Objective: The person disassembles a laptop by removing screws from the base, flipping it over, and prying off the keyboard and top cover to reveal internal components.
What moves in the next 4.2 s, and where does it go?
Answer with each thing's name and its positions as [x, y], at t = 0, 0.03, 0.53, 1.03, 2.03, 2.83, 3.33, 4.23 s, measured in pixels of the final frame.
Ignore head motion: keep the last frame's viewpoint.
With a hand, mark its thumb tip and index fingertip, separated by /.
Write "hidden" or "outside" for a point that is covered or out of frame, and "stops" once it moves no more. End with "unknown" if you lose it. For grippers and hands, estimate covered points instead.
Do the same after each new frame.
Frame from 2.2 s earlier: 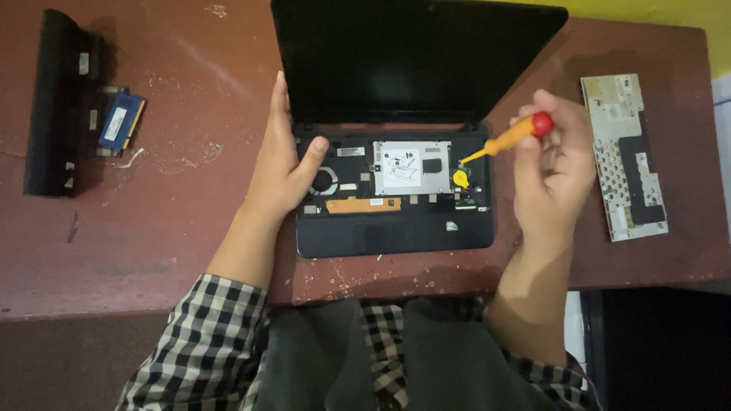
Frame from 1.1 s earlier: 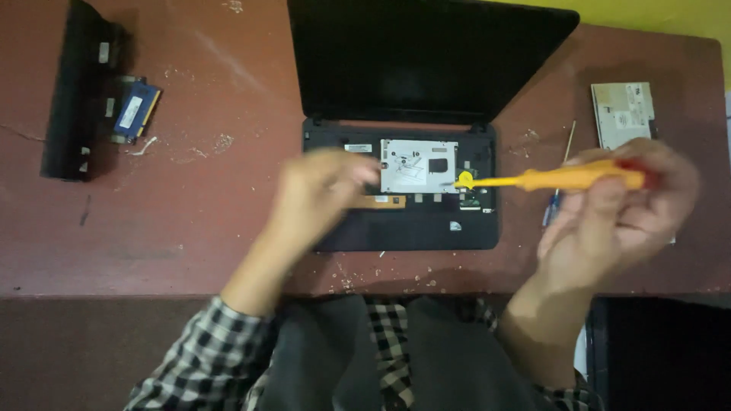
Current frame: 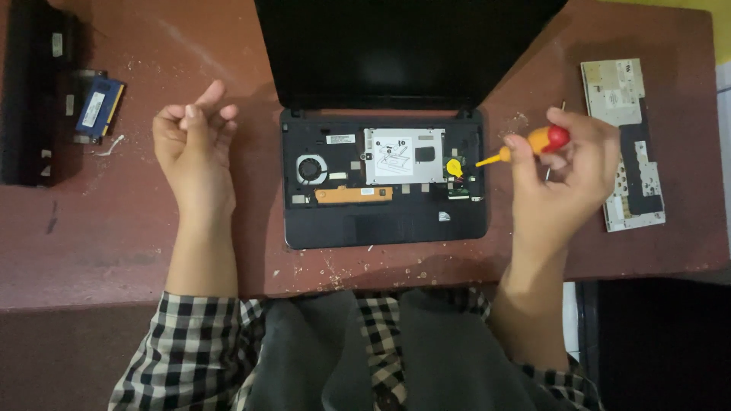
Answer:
left hand: [189, 108]/[186, 116] [190, 107]/[187, 115] [159, 140]/[159, 130] [171, 146]/[169, 139] [191, 144]/[183, 133] [351, 187]/[279, 103] [336, 188]/[285, 109] [331, 180]/[285, 108]
right hand: [509, 130]/[546, 116] [513, 131]/[548, 111] [542, 144]/[555, 124] [553, 143]/[554, 113] [543, 131]/[548, 112] [530, 133]/[539, 124] [552, 138]/[555, 105] [545, 131]/[562, 116]

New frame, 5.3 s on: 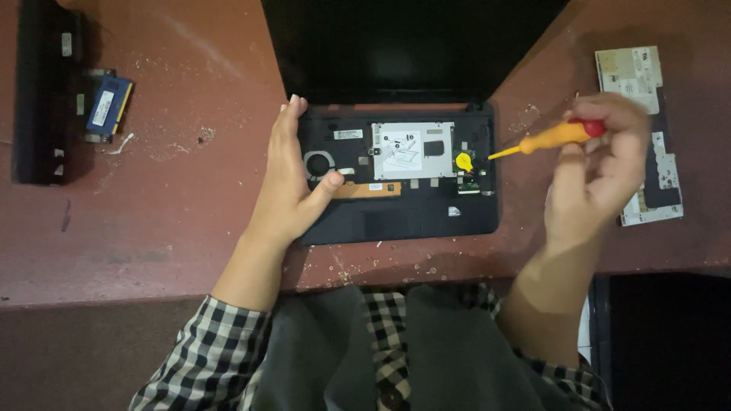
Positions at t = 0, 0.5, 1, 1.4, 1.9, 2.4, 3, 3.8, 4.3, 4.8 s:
yellow-orange screwdriver with red cap: [545, 139] [542, 141] [552, 143] [552, 142] [549, 141] [548, 142] [546, 144] [554, 172] [527, 188] [572, 161]
left hand: [339, 173]/[295, 103] [338, 173]/[294, 103] [341, 170]/[300, 105] [340, 169]/[300, 105] [339, 170]/[300, 105] [339, 170]/[300, 106] [340, 170]/[301, 106] [410, 200]/[394, 134] [277, 162]/[289, 154] [201, 138]/[200, 126]
right hand: [569, 139]/[574, 113] [560, 127]/[578, 112] [581, 128]/[599, 116] [576, 127]/[596, 116] [573, 125]/[591, 112] [569, 123]/[587, 113] [569, 125]/[586, 115] [590, 168]/[630, 150] [562, 183]/[603, 167] [603, 152]/[643, 127]

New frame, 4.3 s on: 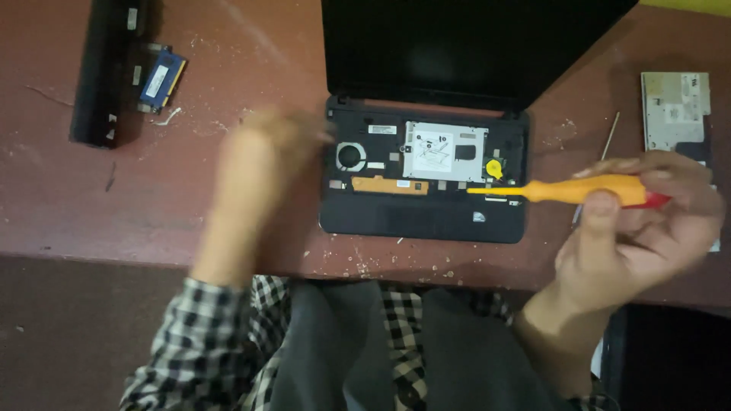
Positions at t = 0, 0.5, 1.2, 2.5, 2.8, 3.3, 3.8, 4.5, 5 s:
yellow-orange screwdriver with red cap: [564, 192] [612, 172] [554, 170] [533, 174] [541, 170] [539, 169] [545, 167] stops
left hand: [313, 146]/[325, 139] [241, 117]/[242, 104] [242, 112]/[240, 105] [235, 115]/[240, 105] [229, 113]/[241, 105] [217, 111]/[235, 106] [217, 120]/[229, 110] [219, 115]/[221, 114] [192, 101]/[221, 108]
right hand: [603, 189]/[648, 177] [647, 165]/[692, 144] [569, 160]/[601, 149] [543, 162]/[548, 154] [578, 161]/[569, 141] [570, 156]/[569, 141] [567, 154]/[574, 144] [580, 159]/[584, 124] [583, 162]/[581, 135]

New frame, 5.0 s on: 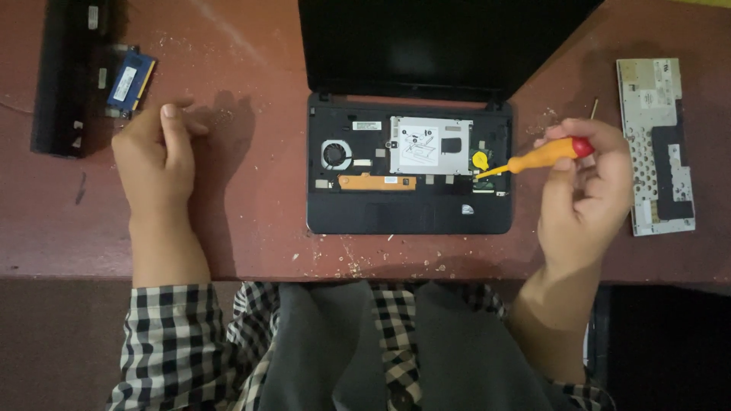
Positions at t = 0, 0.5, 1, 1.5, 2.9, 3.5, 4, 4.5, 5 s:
yellow-orange screwdriver with red cap: [532, 159] [527, 163] [524, 162] [528, 164] [526, 157] [526, 158] [534, 155] [535, 156] [553, 183]
left hand: [165, 108]/[198, 113] [173, 108]/[200, 122] [195, 113]/[207, 127] [203, 113]/[207, 115] [206, 144]/[211, 134] [210, 142]/[222, 128] [212, 143]/[221, 130] [214, 140]/[218, 126] [393, 201]/[387, 152]
right hand: [568, 154]/[565, 128] [547, 146]/[555, 138] [545, 149]/[557, 132] [549, 145]/[561, 137] [563, 148]/[565, 126] [538, 146]/[552, 133] [561, 147]/[563, 120] [569, 145]/[567, 130] [623, 175]/[639, 161]

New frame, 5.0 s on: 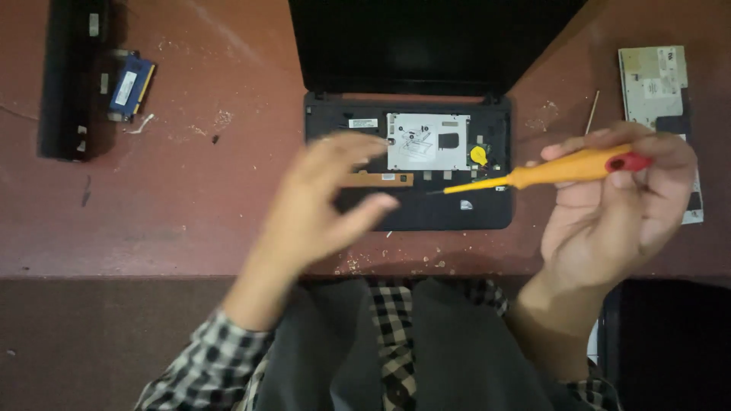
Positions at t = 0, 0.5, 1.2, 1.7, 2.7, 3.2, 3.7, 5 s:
yellow-orange screwdriver with red cap: [545, 174] [566, 180] [467, 118] [396, 94] [384, 97] [379, 112] [391, 101] [384, 98]
left hand: [385, 195]/[378, 146] [261, 144]/[272, 134] [214, 133]/[213, 125] [213, 135]/[210, 126] [219, 137]/[208, 131] [218, 135]/[204, 122] [223, 134]/[210, 127] [241, 145]/[209, 115]
right hand: [615, 163]/[630, 148] [648, 173]/[660, 158] [509, 103]/[516, 78] [410, 75]/[405, 58] [366, 72]/[379, 40] [359, 83]/[353, 72] [397, 46]/[372, 36] [378, 84]/[372, 61]

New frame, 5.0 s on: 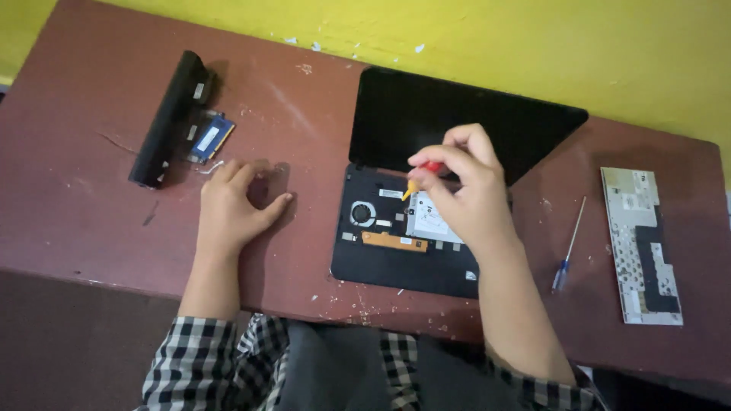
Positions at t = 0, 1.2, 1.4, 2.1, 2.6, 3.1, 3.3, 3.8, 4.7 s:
yellow-orange screwdriver with red cap: [419, 182] [418, 173] [421, 171] [423, 168] [419, 174] [421, 169] [418, 173] [421, 173] [439, 173]
right hand: [416, 171]/[414, 156] [419, 159]/[415, 149] [439, 162]/[418, 141] [434, 162]/[421, 137] [418, 163]/[413, 146] [436, 166]/[418, 139] [417, 165]/[414, 150] [436, 170]/[418, 149] [448, 163]/[446, 154]

